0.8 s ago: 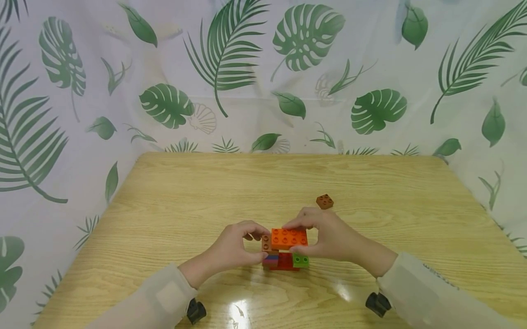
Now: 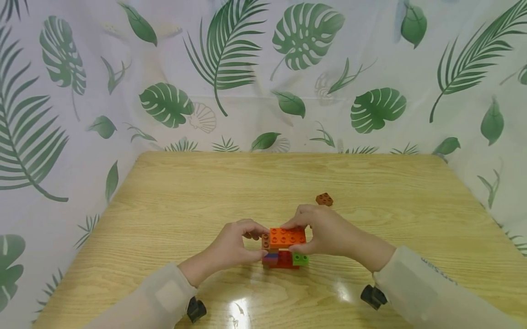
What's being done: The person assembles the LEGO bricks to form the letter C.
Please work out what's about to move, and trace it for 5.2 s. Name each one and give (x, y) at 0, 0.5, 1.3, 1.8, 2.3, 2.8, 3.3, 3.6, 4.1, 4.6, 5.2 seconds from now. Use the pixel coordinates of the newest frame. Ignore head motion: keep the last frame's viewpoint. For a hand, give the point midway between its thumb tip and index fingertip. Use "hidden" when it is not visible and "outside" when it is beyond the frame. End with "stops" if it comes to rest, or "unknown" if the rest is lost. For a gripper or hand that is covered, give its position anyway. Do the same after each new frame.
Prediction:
small brown brick: (324, 199) (324, 199) (324, 199) (324, 199) (324, 199) (325, 200) (323, 204) (322, 213) (313, 240) (312, 245) (310, 244)
right hand: (292, 234) (293, 235) (292, 234) (311, 227) (327, 199) (325, 196) (326, 200) (325, 210) (315, 236) (312, 240) (310, 240)

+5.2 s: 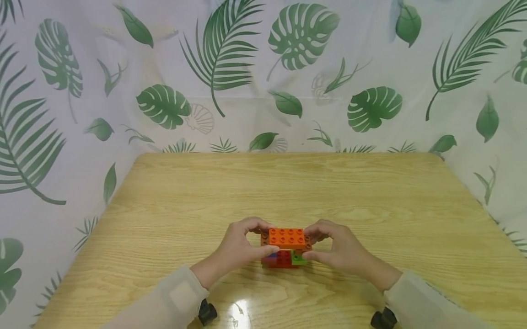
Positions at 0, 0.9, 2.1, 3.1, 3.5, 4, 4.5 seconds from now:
long orange brick: (287, 238) (287, 237) (287, 237) (287, 236) (288, 237) (287, 236) (281, 211)
small brown brick: (307, 243) (308, 241) (308, 241) (308, 241) (309, 241) (308, 241) (294, 220)
multicolored brick assembly: (278, 258) (278, 258) (279, 257) (279, 257) (279, 258) (278, 259) (270, 247)
left hand: (284, 233) (284, 233) (285, 233) (285, 233) (279, 235) (274, 240) (269, 222)
right hand: (308, 239) (308, 236) (307, 237) (308, 235) (308, 235) (308, 235) (303, 215)

